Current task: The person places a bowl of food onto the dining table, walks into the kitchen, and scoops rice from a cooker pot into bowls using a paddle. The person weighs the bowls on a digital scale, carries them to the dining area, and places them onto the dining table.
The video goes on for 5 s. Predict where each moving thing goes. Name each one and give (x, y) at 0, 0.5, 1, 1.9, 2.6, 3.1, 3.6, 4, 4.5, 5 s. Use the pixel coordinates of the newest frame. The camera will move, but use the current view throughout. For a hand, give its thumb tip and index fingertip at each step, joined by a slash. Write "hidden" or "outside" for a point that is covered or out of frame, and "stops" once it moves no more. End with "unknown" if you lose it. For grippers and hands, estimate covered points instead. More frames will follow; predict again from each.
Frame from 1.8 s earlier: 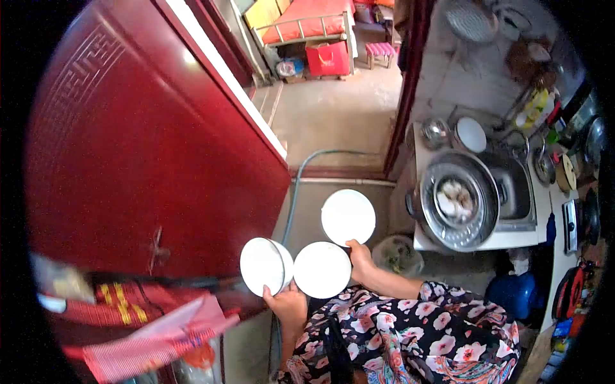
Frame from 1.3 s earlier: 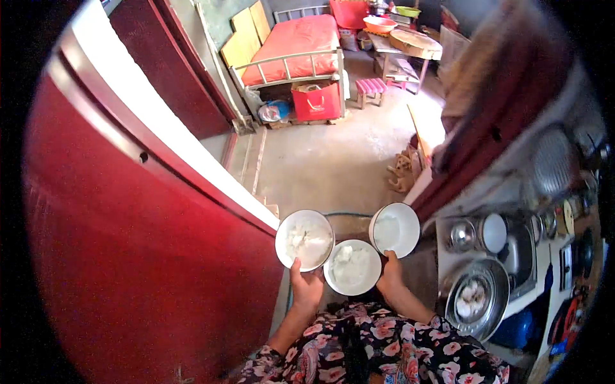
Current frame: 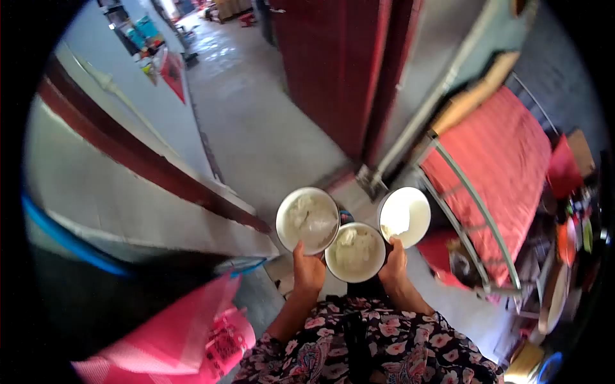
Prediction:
white bowl with a large portion of rice: (307, 221) (249, 121) (219, 81) (202, 37) (208, 22) (207, 16) (215, 8) (214, 6) (210, 7) (203, 9)
white bowl with clumps of rice: (355, 252) (294, 126) (250, 77) (220, 33) (219, 19) (218, 14) (224, 6) (222, 4) (217, 6) (210, 7)
white bowl with a small portion of rice: (405, 217) (322, 97) (268, 60) (231, 24) (229, 12) (226, 9) (232, 2) (229, 0) (223, 3) (214, 4)
left hand: (307, 241)/(318, 228) (245, 133)/(255, 133) (217, 83)/(223, 86) (200, 37)/(205, 39) (207, 22)/(210, 24) (206, 16)/(209, 18) (214, 7)/(216, 9) (214, 5)/(216, 7) (209, 7)/(210, 9) (203, 8)/(205, 10)
right hand: (397, 238)/(388, 231) (318, 115)/(312, 118) (265, 67)/(262, 72) (229, 28)/(227, 31) (227, 14)/(226, 16) (225, 11)/(223, 13) (230, 4)/(228, 6) (228, 1)/(227, 3) (222, 4)/(221, 5) (214, 5)/(213, 6)

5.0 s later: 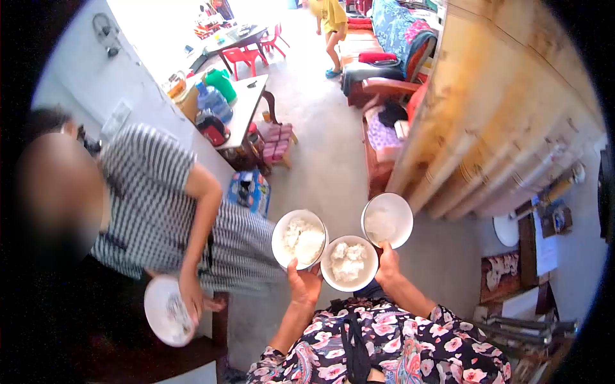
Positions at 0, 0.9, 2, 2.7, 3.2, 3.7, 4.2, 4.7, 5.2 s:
white bowl with a large portion of rice: (299, 240) (252, 74) (261, 34) (263, 25) (265, 24) (264, 25) (265, 28) (271, 29) (265, 28)
white bowl with clumps of rice: (349, 263) (275, 80) (274, 36) (275, 27) (276, 26) (275, 27) (276, 29) (281, 28) (281, 27)
white bowl with a small portion of rice: (387, 221) (299, 70) (287, 33) (284, 26) stops
left hand: (294, 259)/(304, 248) (252, 83)/(260, 85) (258, 38)/(261, 42) (262, 28)/(264, 32) (265, 27)/(267, 30) (266, 27)/(267, 30) (268, 31)/(268, 33) (273, 32)/(273, 35) (268, 31)/(268, 34)
right hand: (380, 243)/(372, 241) (299, 81)/(298, 83) (286, 39)/(284, 42) (284, 29)/(282, 33) (283, 27)/(282, 30) (280, 29)/(281, 32) (280, 32)/(280, 34) (283, 29)/(283, 32) (285, 27)/(284, 29)

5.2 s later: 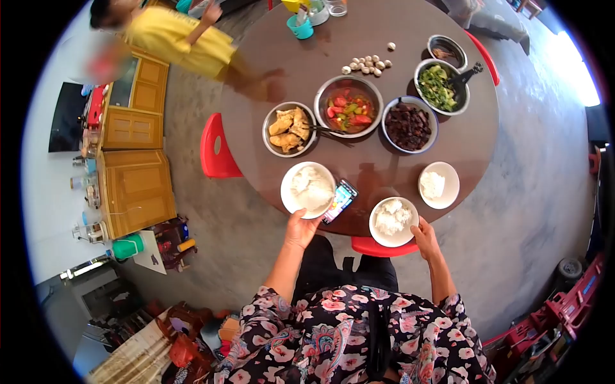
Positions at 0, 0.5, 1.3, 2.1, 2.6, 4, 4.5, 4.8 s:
white bowl with a large portion of rice: (308, 189) (233, 142) (239, 117) stops
white bowl with clumps of rice: (394, 221) (281, 146) (298, 64) stops
red plastic chair: (383, 249) (383, 249) (383, 249) (383, 249) (383, 249) (383, 249) (387, 248) (396, 263)
left hand: (306, 208)/(311, 195) (240, 159)/(243, 153) (238, 135)/(246, 135) (287, 273)/(289, 271) (307, 308)/(310, 309) (301, 346)/(302, 342) (298, 350)/(301, 346) unknown
right hand: (412, 227)/(408, 217) (307, 156)/(306, 146) (308, 74)/(313, 73) (373, 286)/(378, 285) (385, 319)/(387, 316) (393, 251)/(389, 248) (404, 234)/(396, 232) (422, 264)/(424, 257)

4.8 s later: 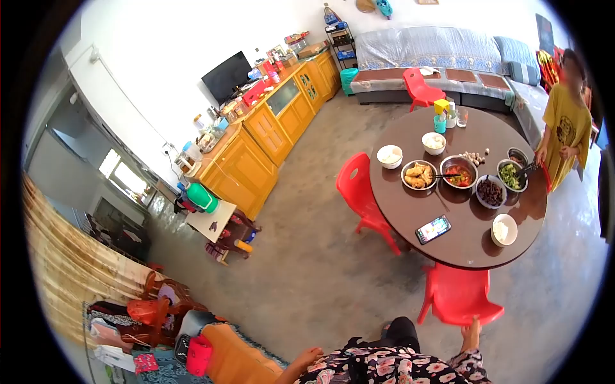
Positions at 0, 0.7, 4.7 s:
red plastic chair: (459, 297) (458, 311) (460, 295)
right hand: (475, 315)/(475, 314) (470, 339)/(467, 340) (429, 366)/(433, 367)

